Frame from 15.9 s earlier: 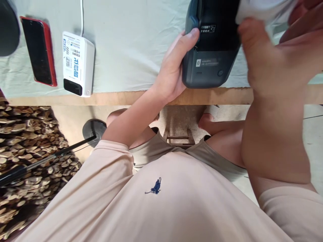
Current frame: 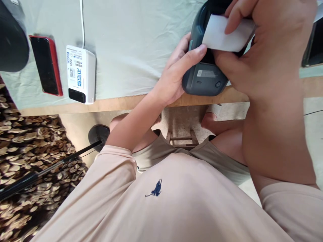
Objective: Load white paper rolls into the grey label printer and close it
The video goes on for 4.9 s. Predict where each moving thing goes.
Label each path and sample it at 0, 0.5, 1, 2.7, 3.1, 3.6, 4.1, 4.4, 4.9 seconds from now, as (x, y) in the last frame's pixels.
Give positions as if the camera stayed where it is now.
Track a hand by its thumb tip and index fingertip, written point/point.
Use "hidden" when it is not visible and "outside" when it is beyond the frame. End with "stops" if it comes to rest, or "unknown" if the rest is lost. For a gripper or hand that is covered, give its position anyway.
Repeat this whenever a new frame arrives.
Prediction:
grey label printer: (208, 59) (209, 57) (211, 57) (216, 42) (221, 44) (219, 46) (219, 42) (217, 42) (222, 43)
white paper roll with narrow core: (230, 34) (235, 27) (220, 41) (216, 55) (214, 72) (207, 83) (211, 74) (206, 71) (225, 44)
left hand: (205, 44)/(217, 37) (204, 45)/(217, 37) (204, 46)/(216, 38) (199, 68)/(217, 37) (203, 66)/(210, 36) (193, 53)/(208, 29) (185, 38)/(194, 47) (186, 41)/(186, 58) (202, 40)/(217, 31)
right hand: (231, 44)/(227, 25) (237, 54)/(236, 13) (234, 49)/(225, 31) (260, 37)/outside (261, 46)/outside (228, 62)/outside (252, 44)/outside unknown

